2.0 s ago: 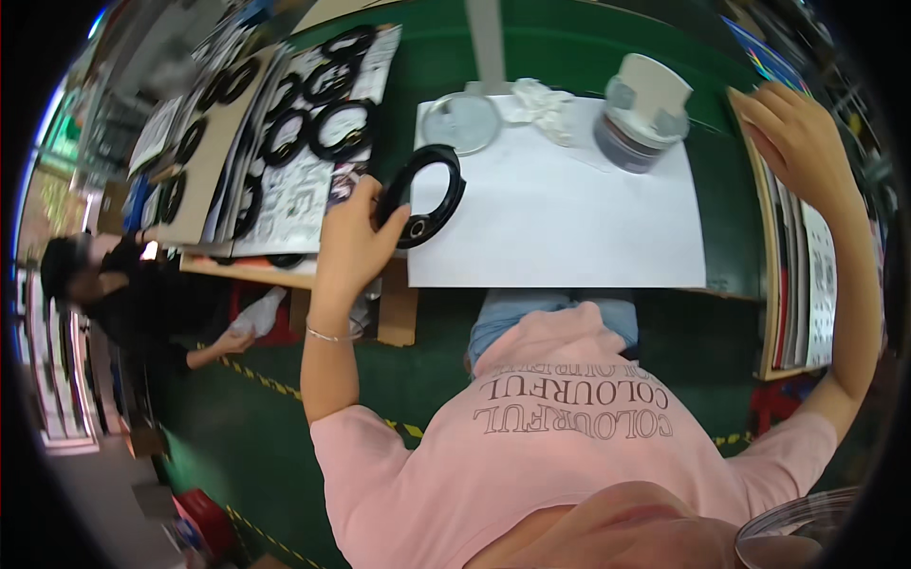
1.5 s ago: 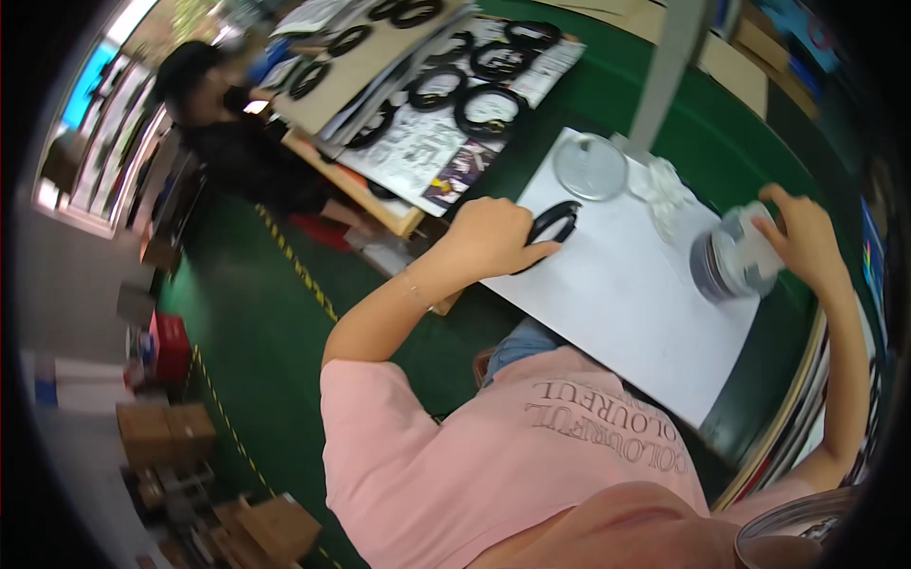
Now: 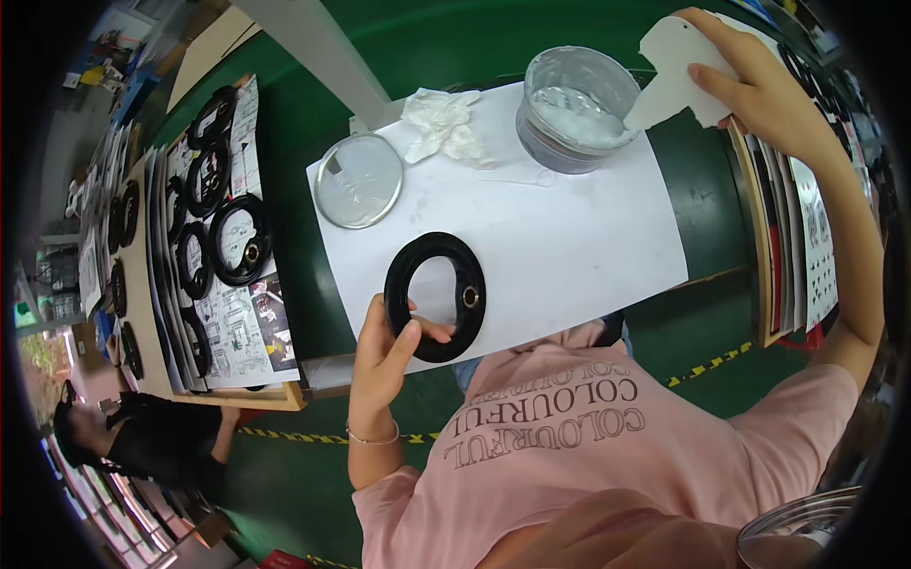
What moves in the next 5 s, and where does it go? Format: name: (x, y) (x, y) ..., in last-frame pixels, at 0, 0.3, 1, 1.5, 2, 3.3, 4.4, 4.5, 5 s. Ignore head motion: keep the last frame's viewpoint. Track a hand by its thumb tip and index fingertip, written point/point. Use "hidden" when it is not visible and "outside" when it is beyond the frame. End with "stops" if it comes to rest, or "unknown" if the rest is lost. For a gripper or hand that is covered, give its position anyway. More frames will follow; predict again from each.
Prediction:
black plastic ring with brass insert: (436, 296) (439, 294) (478, 209) (476, 227) (478, 239) (480, 221) (515, 176) (515, 179) (501, 187)
white spatula: (676, 77) (667, 92) (698, 112) (645, 173) (702, 142) (675, 82) (712, 198) (720, 145) (675, 168)
left hand: (423, 320)/(414, 304) (421, 320)/(422, 297) (420, 233)/(432, 214) (430, 259)/(434, 239) (433, 279)/(433, 258) (429, 241)/(440, 227) (457, 184)/(475, 182) (458, 189)/(474, 184) (458, 207)/(469, 195)
right hand: (699, 64)/(682, 38) (690, 80)/(665, 47) (741, 132)/(741, 104) (686, 210)/(676, 198) (737, 173)/(728, 153) (724, 96)/(716, 64) (760, 231)/(760, 228) (776, 190)/(773, 167) (737, 181)/(733, 169)

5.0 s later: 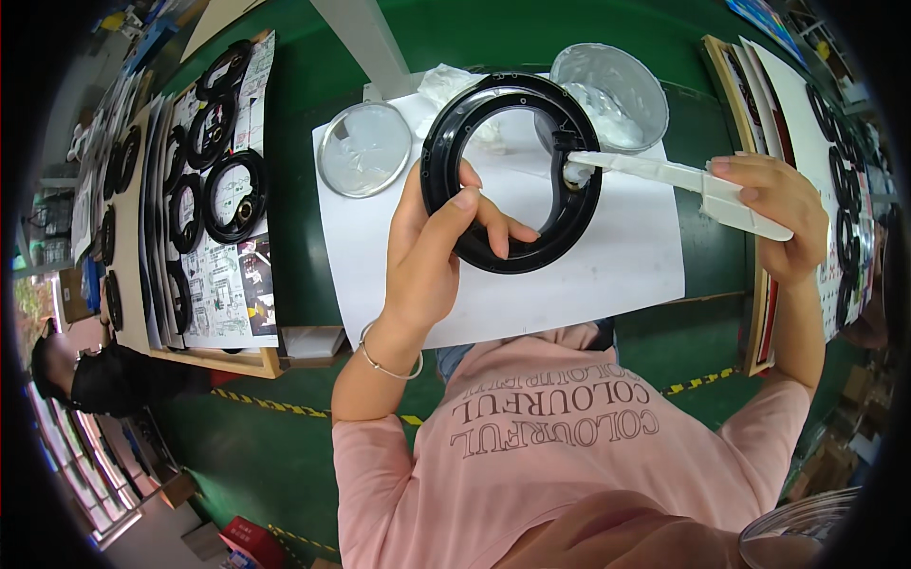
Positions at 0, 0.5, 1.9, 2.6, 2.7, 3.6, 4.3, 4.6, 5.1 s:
black plastic ring with brass insert: (511, 174) (509, 165) (492, 181) (493, 181) (493, 181) (479, 181) (498, 186) stops
white spatula: (690, 181) (676, 172) (669, 206) (662, 216) (662, 217) (674, 164) (704, 179) (667, 184) (692, 192)
left hand: (463, 188)/(476, 178) (482, 197)/(483, 187) (478, 216)/(460, 208) (481, 216)/(461, 203) (481, 217)/(461, 204) (464, 214)/(445, 209) (471, 210)/(460, 200) stops
right hand: (751, 204)/(750, 191) (722, 184)/(719, 147) (726, 239)/(719, 222) (713, 251)/(715, 234) (713, 251)/(714, 234) (698, 200)/(690, 175) (761, 204)/(757, 168) (717, 190)/(708, 156) (744, 214)/(745, 181)

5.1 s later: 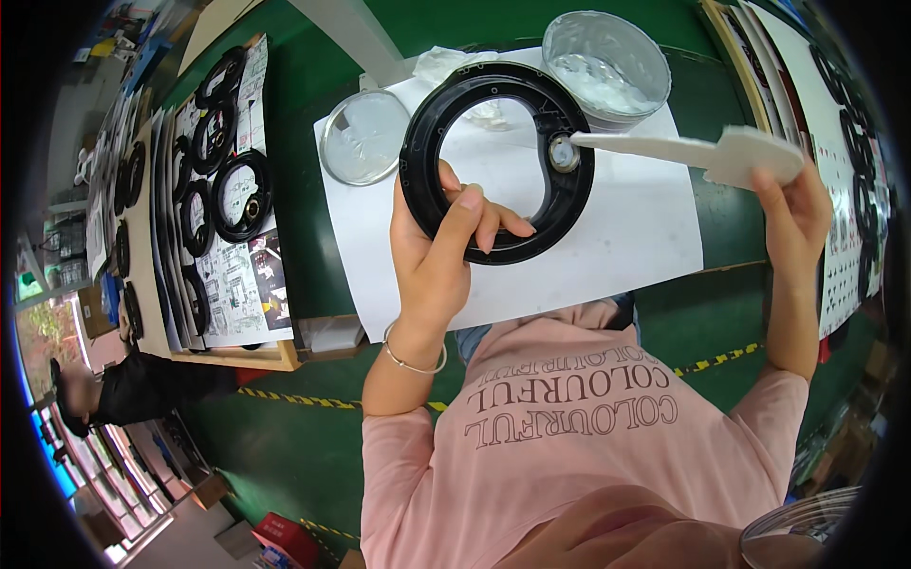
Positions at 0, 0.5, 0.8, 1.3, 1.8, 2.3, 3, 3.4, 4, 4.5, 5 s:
black plastic ring with brass insert: (497, 162) (493, 163) (487, 163) (467, 165) (465, 170) (487, 171) (488, 170) (483, 160) (484, 160) (486, 151) (482, 161)
white spatula: (700, 154) (672, 199) (689, 189) (714, 200) (681, 201) (658, 215) (644, 212) (699, 196) (659, 198) (671, 183) (663, 159)
left hand: (472, 191)/(459, 181) (473, 192)/(455, 182) (466, 194)/(452, 186) (441, 194)/(429, 186) (436, 199)/(424, 189) (471, 201)/(454, 197) (474, 205)/(455, 195) (465, 194)/(445, 192) (469, 197)/(449, 192) (470, 188)/(450, 181) (437, 183)/(437, 174)
right hand: (757, 174)/(755, 139) (709, 240)/(730, 218) (731, 226)/(736, 203) (735, 237)/(735, 218) (705, 229)/(698, 211) (695, 266)/(707, 246) (693, 256)/(693, 239) (730, 250)/(742, 226) (701, 240)/(715, 220) (717, 215)/(723, 189) (701, 212)/(690, 196)

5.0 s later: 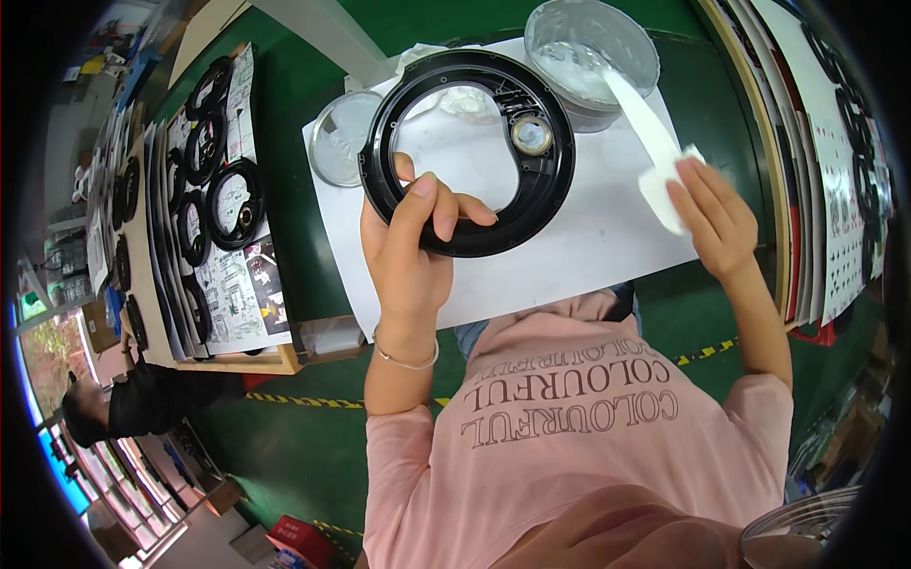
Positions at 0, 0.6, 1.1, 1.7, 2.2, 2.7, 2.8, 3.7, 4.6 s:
black plastic ring with brass insert: (467, 152) (646, 143) (802, 48) stops
black plastic ring with brass insert: (235, 205) (235, 205) (235, 205) (235, 205) (235, 205) (333, 230) (372, 234) (404, 252) (387, 268)
white spatula: (656, 142) (656, 6) outside (674, 19) (738, 11) (661, 14) (675, 45) (664, 120) (693, 51)
left hand: (421, 178)/(421, 168) (611, 134)/(596, 107) (806, 28)/(801, 32) (793, 149)/(808, 117) (231, 207)/(221, 238) (306, 242)/(295, 224) (348, 248)/(330, 229) (404, 273)/(381, 279) (382, 288)/(368, 286)
right hand: (699, 195)/(687, 179) (687, 60)/(689, 41) (638, 71)/(640, 55) (699, 78)/(700, 69) (761, 48)/(773, 26) (709, 32)/(693, 3) (721, 72)/(710, 45) (712, 199)/(692, 176) (739, 49)/(729, 36)

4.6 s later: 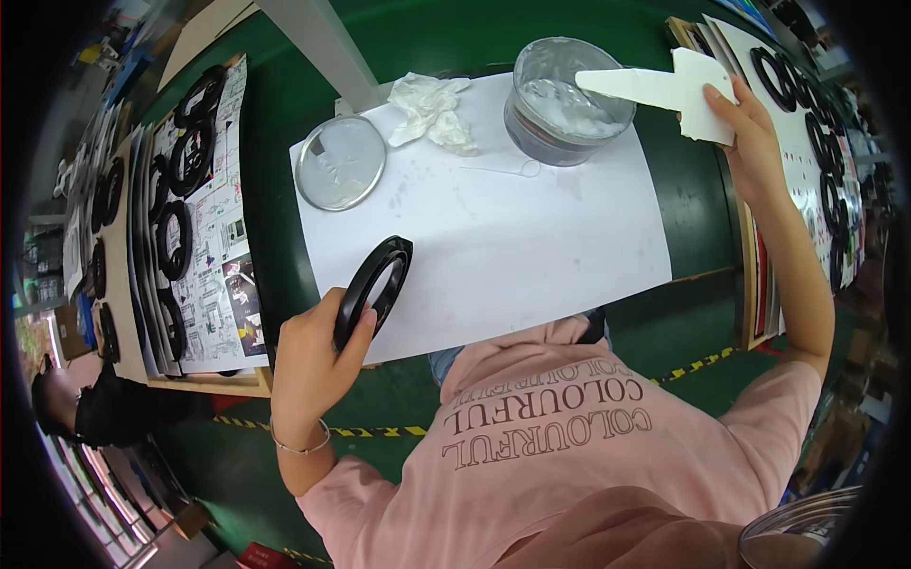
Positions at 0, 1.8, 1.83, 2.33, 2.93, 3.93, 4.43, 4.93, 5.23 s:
black plastic ring with brass insert: (373, 294) (396, 295) stops
white spatula: (669, 91) (578, 57) (583, 55) (622, 129) (609, 65) (650, 225) (587, 83) (632, 149) (695, 197)
left hand: (366, 315)/(352, 312) (381, 328)/(384, 310) (380, 326)/(383, 309) (381, 324)/(381, 307) (386, 322)/(387, 304) (374, 317)/(378, 299) stops
right hand: (713, 89)/(704, 76) (588, 37)/(570, 22) (595, 37)/(576, 23) (656, 163)/(638, 136) (642, 60)/(633, 48) (681, 276)/(679, 240) (623, 66)/(610, 53) (687, 195)/(673, 168) (723, 253)/(722, 218)

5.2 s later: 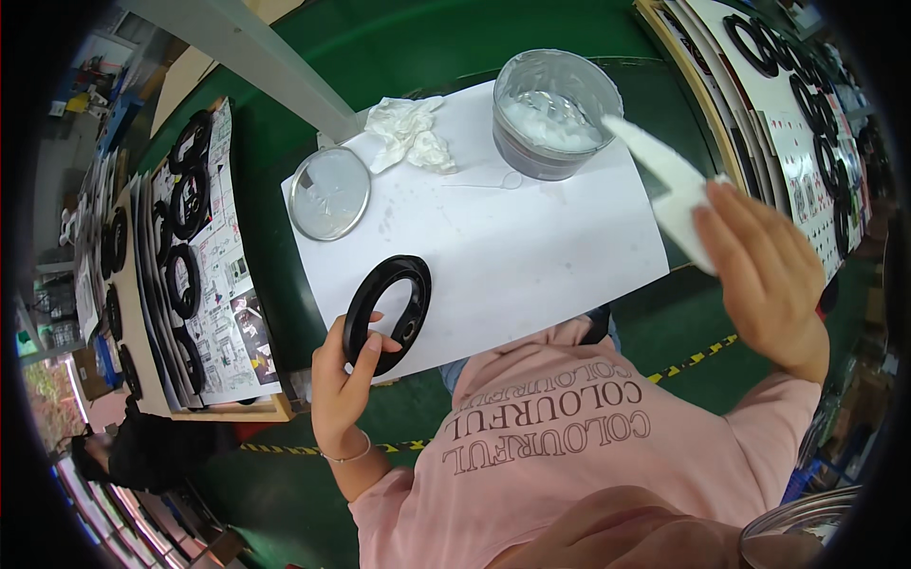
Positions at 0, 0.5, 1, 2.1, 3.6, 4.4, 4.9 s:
black plastic ring with brass insert: (387, 314) (388, 314) (389, 311) (390, 311) (416, 270) (434, 216) (440, 213)
white spatula: (673, 185) (581, 133) (585, 188) (559, 67) (634, 59) (626, 116) (675, 96)
left hand: (375, 337)/(375, 321) (377, 338)/(378, 321) (375, 334)/(376, 316) (377, 332)/(379, 316) (413, 292)/(414, 293) (392, 239)/(400, 238) (410, 240)/(406, 238)
right hand: (709, 239)/(702, 203) (636, 150)/(617, 131) (623, 248)/(614, 221) (614, 78)/(593, 61) (649, 38)/(645, 35) (689, 145)/(664, 120) (723, 123)/(705, 97)

